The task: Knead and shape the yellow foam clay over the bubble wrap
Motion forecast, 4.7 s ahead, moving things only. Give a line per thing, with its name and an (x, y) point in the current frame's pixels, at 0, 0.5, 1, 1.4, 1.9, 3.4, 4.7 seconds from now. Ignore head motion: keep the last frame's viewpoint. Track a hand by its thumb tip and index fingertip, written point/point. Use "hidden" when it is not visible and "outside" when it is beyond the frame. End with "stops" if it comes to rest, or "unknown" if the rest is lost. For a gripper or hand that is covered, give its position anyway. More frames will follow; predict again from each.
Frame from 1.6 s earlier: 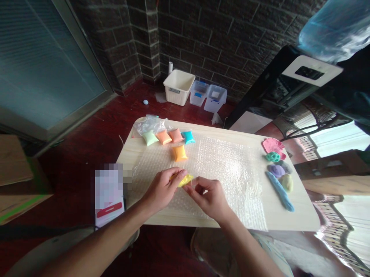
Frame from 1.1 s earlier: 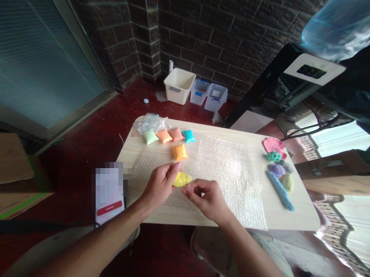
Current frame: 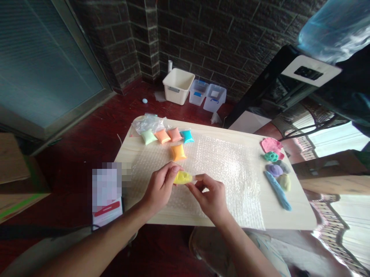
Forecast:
yellow foam clay in a clear wrapper: (182, 178) (179, 182) (181, 179) (185, 182) (182, 178) (185, 178) (180, 185)
left hand: (178, 166)/(183, 173) (176, 164)/(179, 176) (175, 165)/(180, 174) (192, 187)/(192, 170) (187, 181)/(187, 172) unknown
right hand: (188, 183)/(190, 182) (183, 195)/(181, 199) (187, 187)/(190, 185) (194, 180)/(194, 182) (187, 185)/(192, 184) (184, 187)/(192, 183) (177, 194)/(176, 197)

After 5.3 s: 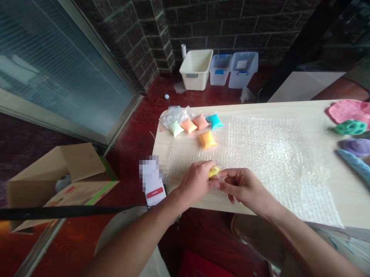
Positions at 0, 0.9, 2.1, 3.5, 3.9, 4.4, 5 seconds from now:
left hand: (214, 178)/(213, 178) (212, 171)/(214, 173) (218, 175)/(216, 173) (221, 172)/(216, 166) (211, 178)/(220, 174) (212, 179)/(216, 172) (225, 173)/(215, 182)
right hand: (213, 185)/(210, 182) (213, 177)/(217, 181) (219, 178)/(220, 177) (221, 171)/(222, 168) (215, 180)/(218, 182) (213, 185)/(216, 179) (215, 188)/(225, 190)

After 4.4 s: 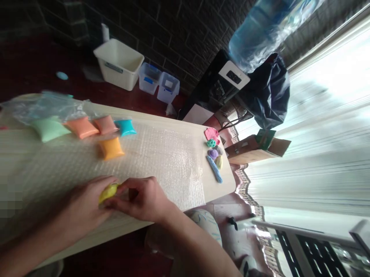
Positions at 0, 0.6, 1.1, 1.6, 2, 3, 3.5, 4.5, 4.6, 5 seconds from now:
yellow foam clay in a clear wrapper: (108, 193) (109, 186) (98, 193) (98, 194) (103, 193) (113, 190) (110, 186) (107, 204) (107, 207) (105, 207)
left hand: (110, 197)/(118, 187) (123, 187)/(109, 203) (115, 180)/(114, 199) (114, 183)/(112, 196) (115, 185)/(112, 193) (108, 181)/(114, 179) (119, 192)/(118, 172) (119, 206)/(112, 207) (118, 211)/(108, 214) (115, 218)/(113, 204)
right hand: (102, 208)/(114, 197) (97, 213)/(118, 210) (111, 196)/(117, 189) (113, 202)/(112, 187) (107, 211)/(106, 207) (108, 206)/(109, 183) (109, 207)/(109, 181) (108, 229)/(100, 212) (108, 232)/(97, 211) (101, 225)/(94, 210)

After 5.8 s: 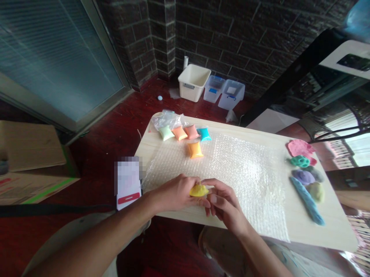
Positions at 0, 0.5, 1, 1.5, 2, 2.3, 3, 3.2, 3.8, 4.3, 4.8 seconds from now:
yellow foam clay in a clear wrapper: (198, 190) (196, 187) (197, 193) (199, 185) (201, 185) (203, 185) (200, 186) (201, 189) (197, 184) (195, 181) (191, 183)
left hand: (212, 204)/(202, 194) (209, 202)/(194, 192) (205, 199)/(200, 188) (204, 188)/(204, 187) (204, 188)/(203, 177) (206, 188)/(208, 178) (211, 190)/(206, 192) (211, 188)/(206, 194) (205, 180)/(197, 184) (205, 182)/(194, 184) (198, 166)/(195, 181)
right hand: (208, 197)/(200, 186) (206, 197)/(199, 187) (201, 187)/(198, 191) (209, 180)/(209, 185) (208, 180)/(209, 187) (212, 179)/(212, 187) (214, 185)/(207, 184) (215, 190)/(207, 186) (219, 183)/(204, 182) (218, 182)/(205, 184) (204, 204)/(197, 181)

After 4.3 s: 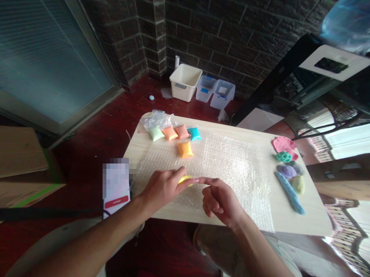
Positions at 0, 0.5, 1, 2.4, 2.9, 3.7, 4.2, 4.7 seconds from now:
yellow foam clay in a clear wrapper: (185, 180) (181, 183) (182, 184) (189, 183) (187, 181) (188, 183) (189, 189) (186, 187)
left hand: (194, 180)/(184, 183) (188, 166)/(184, 180) (189, 167)/(186, 180) (196, 188)/(197, 180) (194, 182)/(194, 178) (194, 176)/(185, 194) (190, 171)/(180, 194) (188, 172)/(177, 192)
right hand: (206, 180)/(194, 183) (193, 202)/(186, 180) (190, 203)/(185, 179) (199, 179)/(198, 185) (199, 182)/(199, 186) (199, 187)/(196, 182) (207, 185)/(195, 186) (194, 189)/(187, 185)

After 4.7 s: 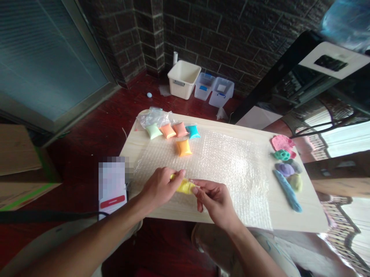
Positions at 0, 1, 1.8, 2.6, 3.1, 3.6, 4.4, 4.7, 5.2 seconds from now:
yellow foam clay in a clear wrapper: (184, 186) (181, 184) (187, 178) (187, 177) (186, 178) (183, 177) (182, 181) (188, 181) (187, 183)
left hand: (186, 171)/(175, 191) (179, 165)/(180, 179) (190, 179)/(196, 174) (195, 185)/(194, 169) (191, 178)/(193, 169) (188, 177)/(190, 171) (178, 181)/(188, 178) (176, 182)/(191, 177) (176, 184)/(194, 176)
right hand: (192, 188)/(185, 184) (190, 202)/(182, 181) (195, 191)/(191, 173) (197, 191)/(194, 174) (196, 189)/(193, 176) (195, 190)/(190, 176) (188, 203)/(184, 177) (192, 199)/(187, 178) (188, 202)/(186, 177)

